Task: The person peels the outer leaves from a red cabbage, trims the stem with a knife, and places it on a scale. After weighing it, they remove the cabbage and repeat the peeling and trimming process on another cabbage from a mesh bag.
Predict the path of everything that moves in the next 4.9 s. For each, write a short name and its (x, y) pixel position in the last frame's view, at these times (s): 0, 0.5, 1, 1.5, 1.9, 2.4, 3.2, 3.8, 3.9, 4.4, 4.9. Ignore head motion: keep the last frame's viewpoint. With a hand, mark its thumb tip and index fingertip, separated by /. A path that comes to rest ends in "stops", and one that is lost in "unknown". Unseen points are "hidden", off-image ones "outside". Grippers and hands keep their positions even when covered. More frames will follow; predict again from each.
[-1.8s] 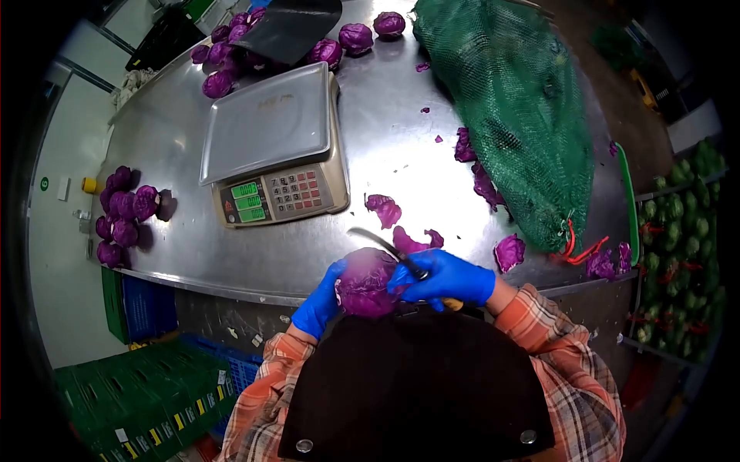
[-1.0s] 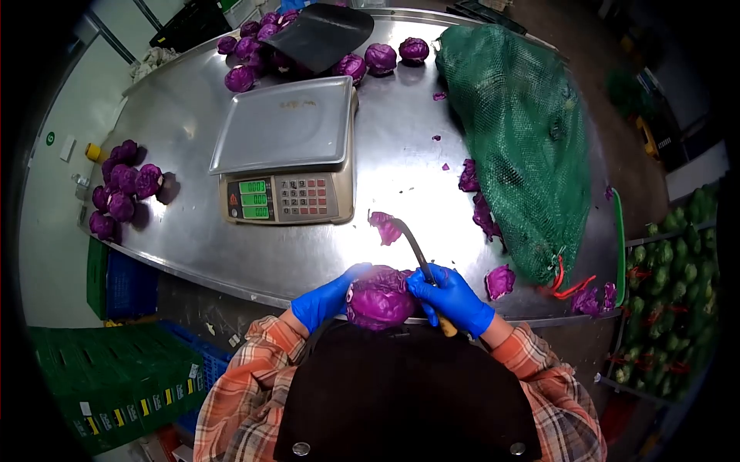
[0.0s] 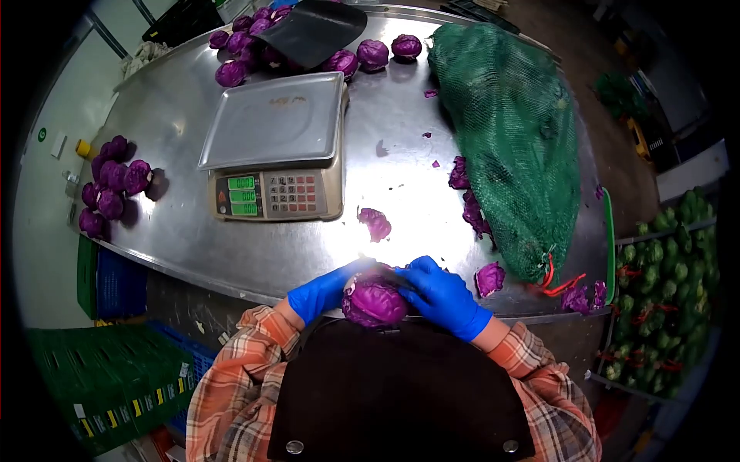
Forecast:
small red cabbage: (375, 296) (379, 296) (377, 296) (289, 135) (260, 125) (242, 118) (173, 245) hidden hidden hidden hidden
curved knife with wooden handle: (399, 277) (432, 246) (415, 273) (447, 235) (430, 252) (383, 149) (292, 230) (478, 279) (514, 284) (586, 246) (569, 256)
green mesh bag: (511, 141) (511, 141) (511, 141) (511, 141) (511, 141) (511, 141) (511, 141) (511, 141) (515, 138) (478, 124) (485, 132)
left hand: (381, 262)/(396, 272) (385, 267)/(398, 275) (376, 261)/(392, 271) (276, 130)/(264, 120) (267, 139)/(223, 126) (259, 189)/(227, 169) (169, 256)/(181, 238) (540, 175)/(551, 163) (554, 185)/(565, 176) (462, 92)/(446, 104) (524, 109)/(514, 107)
right hand: (399, 295)/(398, 273) (420, 276)/(419, 262) (399, 286)/(404, 273) (433, 247)/(435, 252) (416, 264)/(415, 257) (365, 158)/(362, 148) (286, 237)/(282, 236) (482, 292)/(473, 283) (517, 294)/(508, 285) (583, 258)/(578, 251) (565, 264)/(562, 256)

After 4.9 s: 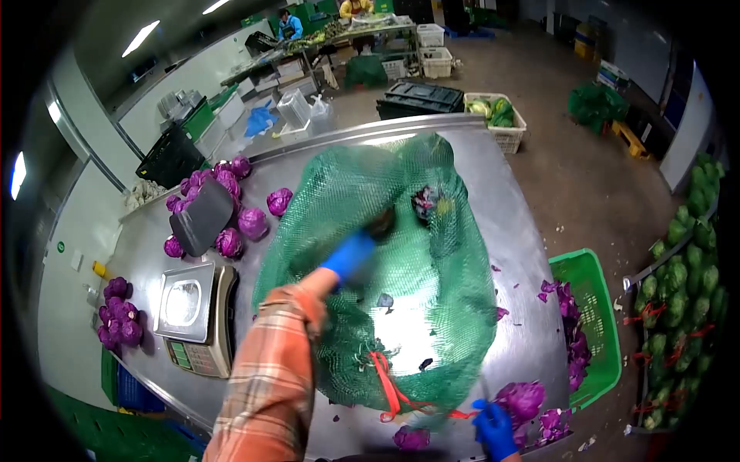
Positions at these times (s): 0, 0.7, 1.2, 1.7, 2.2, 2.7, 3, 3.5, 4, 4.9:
curved knife with wooden handle: (488, 404) (532, 359) (532, 357) (510, 384) (518, 418) (555, 393) (528, 398) (536, 378) (516, 427) (500, 421)
large red cabbage: hidden (354, 267) (495, 371) (470, 416) (474, 447) (500, 448) (501, 420) (497, 398) (503, 436) (486, 421)
left hand: (384, 250)/(382, 246) (327, 233)/(338, 236) (487, 380)/(499, 338) (442, 442)/(434, 414) (447, 446)/(433, 416) outside/(470, 436) (516, 426)/(479, 386) (483, 413)/(465, 385) (500, 446)/(473, 409) (488, 431)/(451, 391)
right hand: (479, 416)/(477, 406) (523, 364)/(518, 360) (528, 358)/(522, 356) (512, 384)/(499, 385) (517, 425)/(497, 412) (548, 401)/(548, 382) (528, 418)/(525, 403) (532, 396)/(526, 383) (520, 442)/(519, 431) (504, 432)/(506, 425)

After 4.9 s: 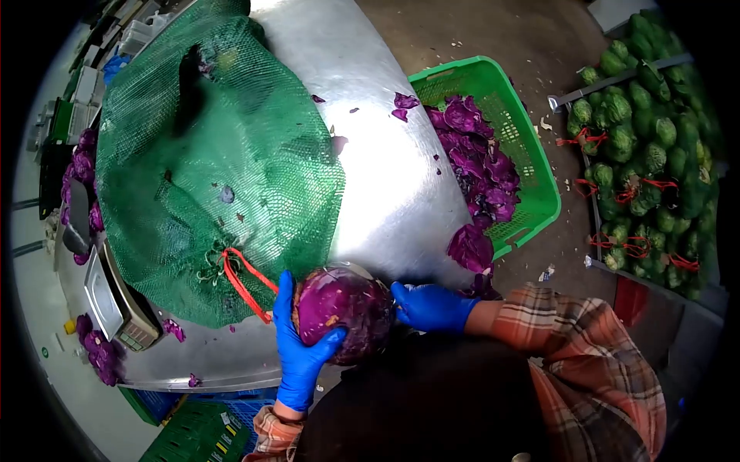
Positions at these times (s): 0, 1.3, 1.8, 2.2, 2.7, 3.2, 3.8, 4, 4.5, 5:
curved knife with wooden handle: (388, 293) (438, 266) (477, 198) (448, 261) (470, 254) (488, 218) (497, 259) (466, 248) (470, 247) (465, 232)
large red cabbage: (342, 313) (391, 300) (364, 308) (390, 244) (403, 246) (421, 241) (418, 247) (416, 243) (414, 260) (407, 255)
cabbage stem slice: hidden (426, 240) (477, 211) stops
left hand: (343, 329)/(286, 279) (372, 314)/(321, 271) (344, 327)/(313, 301) (366, 263)/(334, 232) (381, 228)/(363, 192) (404, 219)/(376, 171) (408, 214)/(410, 169) (412, 207)/(409, 166) (416, 239)/(429, 187) (402, 217)/(401, 185)
right hand: (398, 308)/(399, 297) (440, 290)/(423, 256) (470, 218)/(466, 221) (469, 274)/(466, 263) (490, 268)/(487, 258) (480, 245)/(468, 227) (504, 274)/(498, 259) (486, 265)/(478, 252) (489, 261)/(482, 249) (487, 245)/(482, 231)

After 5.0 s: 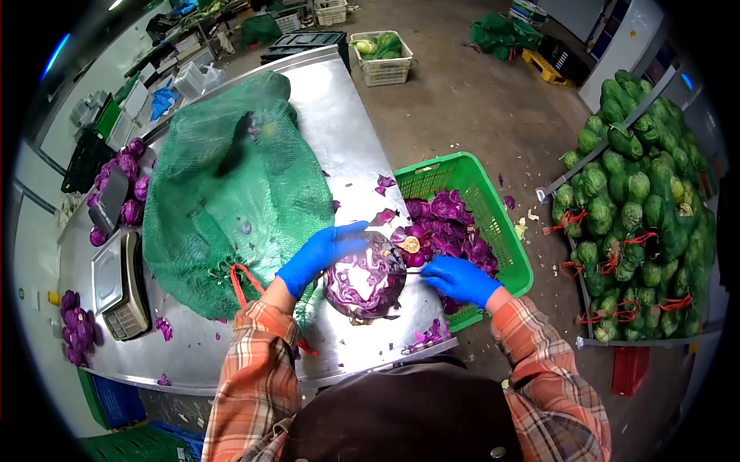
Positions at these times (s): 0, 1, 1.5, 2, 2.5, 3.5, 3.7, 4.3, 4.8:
curved knife with wooden handle: (416, 273) (414, 239) (422, 234) (405, 274) (398, 273) (404, 261) (414, 265) (406, 270) (402, 246)
large red cabbage: (364, 276) (374, 284) (380, 308) (390, 313) (366, 301) (357, 295) (377, 293) (375, 300) (369, 275)
left hand: (361, 242)/(366, 228) (364, 289)/(337, 246) (379, 308)/(360, 256) (396, 332)/(383, 284) (367, 305)/(326, 270) (351, 321)/(314, 298) (364, 330)/(347, 291) (373, 310)/(346, 276) (384, 296)/(334, 258)
right hand: (434, 282)/(432, 273) (404, 251)/(410, 234) (414, 249)/(413, 230) (409, 276)/(406, 280) (400, 287)/(404, 254) (398, 271)/(394, 256) (416, 280)/(408, 263) (401, 271)/(400, 285) (403, 257)/(404, 241)

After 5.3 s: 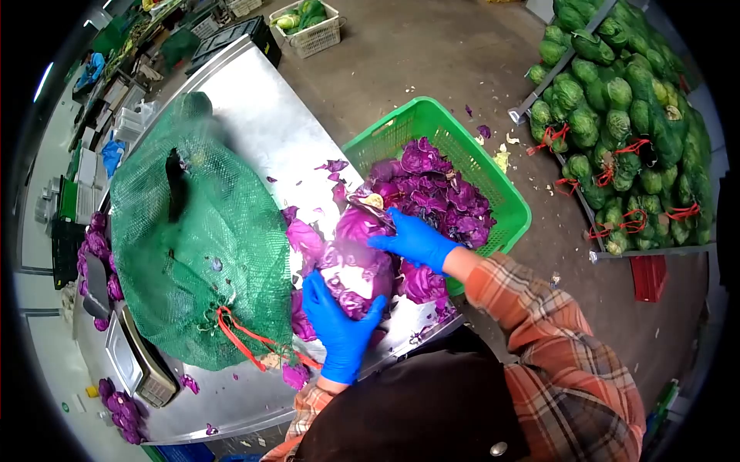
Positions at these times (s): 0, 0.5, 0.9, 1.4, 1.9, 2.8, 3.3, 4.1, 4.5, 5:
curved knife with wooden handle: (385, 219) (423, 255) (391, 239) (368, 227) (375, 223) (392, 233) (401, 239) (417, 255) (439, 225) (434, 225)
large red cabbage: (353, 277) (338, 302) (361, 273) (354, 275) (360, 280) (331, 328) (366, 276) (382, 275) (398, 279) (378, 300)
left hand: (380, 301)/(315, 274) (334, 324)/(293, 304) (377, 295)/(305, 249) (377, 294)/(308, 255) (386, 310)/(318, 266) (320, 321)/(292, 294) (376, 314)/(333, 248) (407, 296)/(359, 241) (412, 293)/(369, 246) (383, 335)/(330, 293)
right hand: (371, 236)/(384, 214) (407, 264)/(410, 259) (391, 264)/(387, 219) (371, 252)/(366, 213) (368, 242)/(370, 216) (397, 230)/(401, 203) (396, 252)/(392, 234) (419, 266)/(419, 235) (424, 235)/(421, 231) (420, 233)/(436, 200)

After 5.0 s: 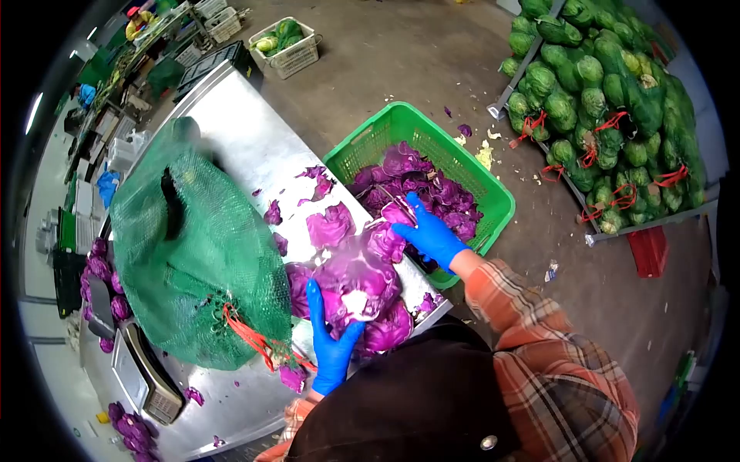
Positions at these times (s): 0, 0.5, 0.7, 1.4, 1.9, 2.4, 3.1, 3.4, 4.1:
curved knife with wooden handle: (408, 215) (368, 244) (364, 234) (423, 239) (376, 243) (330, 254) hidden hidden (372, 261)
large red cabbage: (357, 286) (354, 270) (350, 265) (374, 274) (352, 272) (334, 274) (350, 285) (354, 292) (347, 273)
left hand: (364, 320)/(312, 284) (370, 279)/(330, 252) (370, 272)/(329, 247) (373, 276)/(344, 237) (365, 278)/(315, 242) (361, 286)/(301, 263) (368, 302)/(313, 267) (372, 317)/(314, 284) (377, 291)/(321, 254)
right hand: (395, 223)/(407, 191) (367, 264)/(361, 234) (353, 247)/(367, 236) (396, 224)/(398, 222) (374, 268)/(365, 241) (343, 280)/(320, 229) (334, 253)/(329, 212) (329, 229)/(338, 209) (377, 272)/(375, 238)

